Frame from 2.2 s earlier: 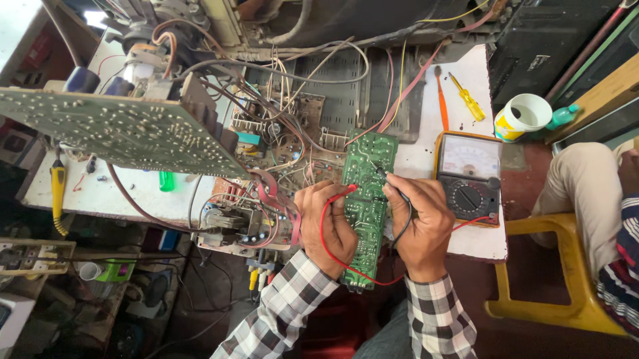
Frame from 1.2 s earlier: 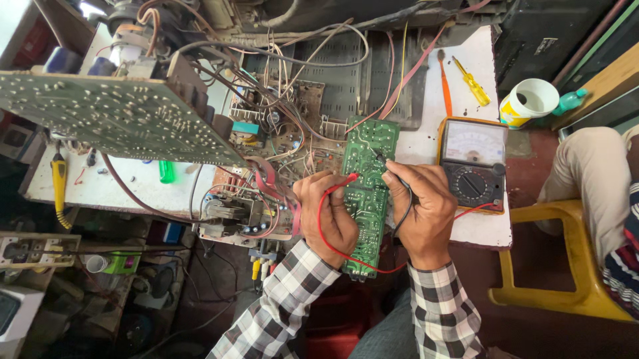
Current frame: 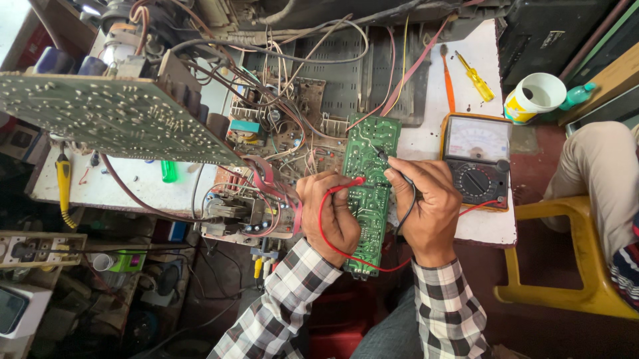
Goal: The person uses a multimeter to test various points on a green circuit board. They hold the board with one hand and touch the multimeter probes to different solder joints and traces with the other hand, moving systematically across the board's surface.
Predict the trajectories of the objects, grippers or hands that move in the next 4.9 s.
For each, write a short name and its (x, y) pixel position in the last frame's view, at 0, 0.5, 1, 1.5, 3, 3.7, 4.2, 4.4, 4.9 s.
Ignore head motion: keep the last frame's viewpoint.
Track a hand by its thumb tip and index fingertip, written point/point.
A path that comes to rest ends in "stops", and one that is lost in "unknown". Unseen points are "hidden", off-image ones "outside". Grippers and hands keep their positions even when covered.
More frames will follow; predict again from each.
red multimeter probe: (350, 183) (354, 186) (346, 192) (351, 194) (355, 197) (388, 242) (429, 322) (443, 305) (449, 249)
black multimeter probe: (389, 162) (390, 162) (388, 161) (422, 162) (434, 204) (397, 271) (387, 262) (382, 258) (371, 249)
narrow green circuit board: (368, 191) (368, 192) (366, 195) (364, 197) (367, 198) (389, 198) (389, 198) (389, 198) (396, 202)
left hand: (340, 187)/(348, 179) (344, 190)/(353, 182) (338, 190)/(341, 185) (345, 191)/(349, 188) (349, 194)/(355, 192) (373, 266)/(386, 249) (413, 326)/(432, 291) (392, 317)/(419, 285) (381, 247)/(392, 234)
right hand: (387, 171)/(393, 158) (387, 172)/(392, 158) (385, 171)/(392, 159) (423, 173)/(431, 163) (440, 215)/(444, 204) (394, 288)/(419, 277) (420, 312)/(431, 300) (437, 304)/(453, 302) (454, 268)/(454, 254)

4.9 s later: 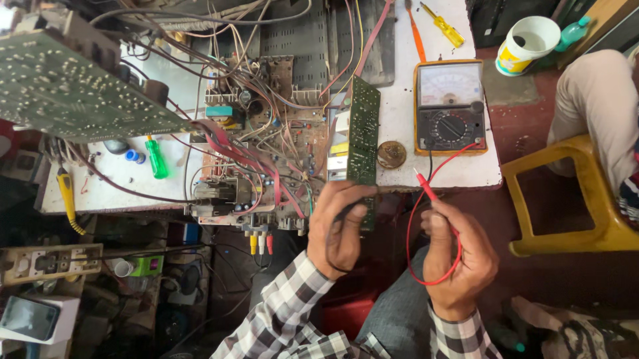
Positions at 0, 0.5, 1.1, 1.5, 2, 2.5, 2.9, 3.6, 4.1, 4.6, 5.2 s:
red multimeter probe: (431, 195) (406, 198) (404, 197) (394, 211) (407, 204) (410, 203) (409, 204) (404, 208) (401, 211) (408, 217) (403, 217)
black multimeter probe: (351, 206) (306, 189) (311, 189) (310, 191) (312, 191) (319, 191) (313, 193) (307, 203) (309, 205) (302, 209) (303, 206)
narrow green circuit board: (363, 153) (346, 156) (348, 157) (347, 157) (344, 154) (336, 156) (336, 157) (336, 159) (337, 159) (334, 162) (333, 163)
left hand: (361, 203)/(370, 188) (309, 193)/(310, 183) (316, 190)/(314, 183) (314, 193)/(312, 186) (314, 194)/(313, 190) (318, 195)/(314, 188) (315, 195)/(312, 187) (311, 204)/(307, 196) (314, 203)/(314, 200) (306, 208)/(304, 201) (307, 204)/(309, 200)
right hand: (438, 213)/(437, 199) (415, 218)/(417, 204) (413, 216)/(412, 200) (370, 228)/(380, 211) (402, 222)/(405, 200) (422, 215)/(419, 203) (420, 216)/(419, 202) (417, 220)/(415, 206) (414, 225)/(413, 210) (420, 231)/(417, 219) (416, 233)/(414, 217)

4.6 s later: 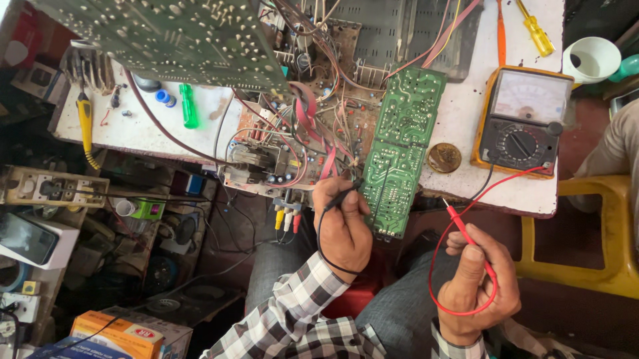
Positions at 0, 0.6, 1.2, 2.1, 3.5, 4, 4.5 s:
red multimeter probe: (461, 225) (456, 225) (427, 200) (431, 198) (423, 196) (421, 198) (417, 191)
right hand: (475, 244)/(470, 230) (470, 244)/(468, 227) (436, 210)/(435, 197) (436, 208)/(436, 196) (425, 206)/(424, 194) (424, 208)/(425, 194) (417, 199)/(421, 186)

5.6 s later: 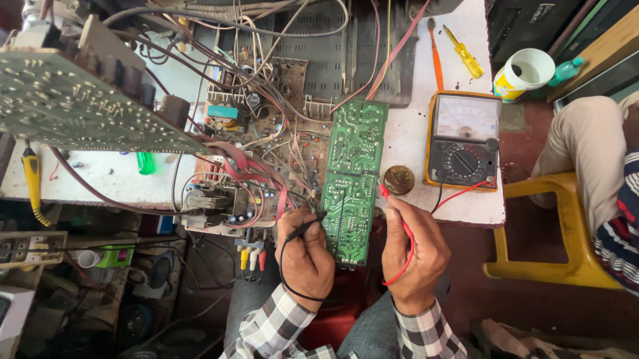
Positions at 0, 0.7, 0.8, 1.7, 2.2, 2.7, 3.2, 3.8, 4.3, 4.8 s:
red multimeter probe: (390, 202) (387, 202) (387, 202) (384, 200) (381, 196) (375, 198) (392, 205) (373, 221) (368, 219) (378, 226)
right hand: (391, 210)/(395, 198) (388, 210)/(391, 196) (387, 209)/(391, 196) (387, 207)/(390, 194) (381, 202)/(385, 190) (375, 206)/(379, 193) (398, 211)/(399, 200) (376, 228)/(375, 218) (371, 227)/(372, 216) (384, 235)/(385, 225)

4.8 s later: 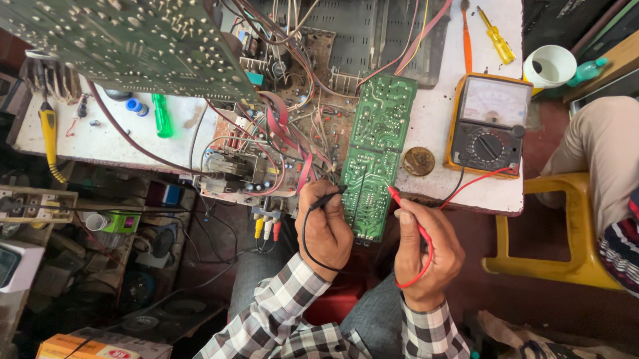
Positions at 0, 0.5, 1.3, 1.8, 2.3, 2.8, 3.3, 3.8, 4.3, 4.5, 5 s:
red multimeter probe: (400, 202) (397, 206) (387, 207) (364, 209) (364, 208) (365, 208) (371, 198) (371, 197) (370, 196) (377, 196) (367, 194)
right hand: (406, 211)/(407, 201) (403, 214)/(404, 204) (392, 215)/(392, 206) (369, 217)/(370, 205) (366, 217)/(368, 205) (369, 216)/(371, 204) (374, 206)/(375, 193) (372, 204)/(374, 191) (373, 206)/(374, 192) (377, 206)/(381, 193) (368, 206)/(371, 193)

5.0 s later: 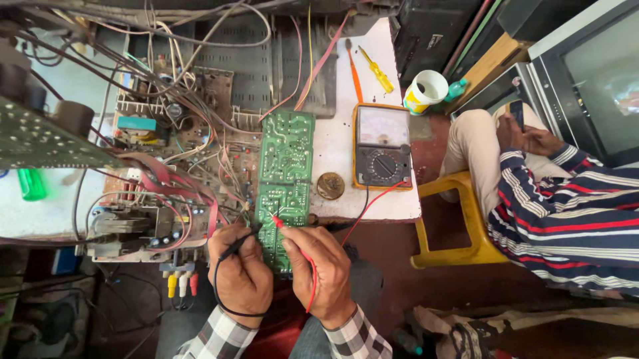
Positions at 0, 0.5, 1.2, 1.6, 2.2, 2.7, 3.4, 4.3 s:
red multimeter probe: (284, 228) (284, 229) (287, 228) (287, 229) (287, 229) (288, 229) (342, 198) (341, 195)
right hand: (287, 240)/(287, 227) (289, 240)/(287, 227) (290, 241)/(290, 226) (290, 241)/(290, 227) (291, 242)/(291, 227) (293, 242)/(292, 229) (344, 213)/(347, 195) (343, 205)/(346, 195)

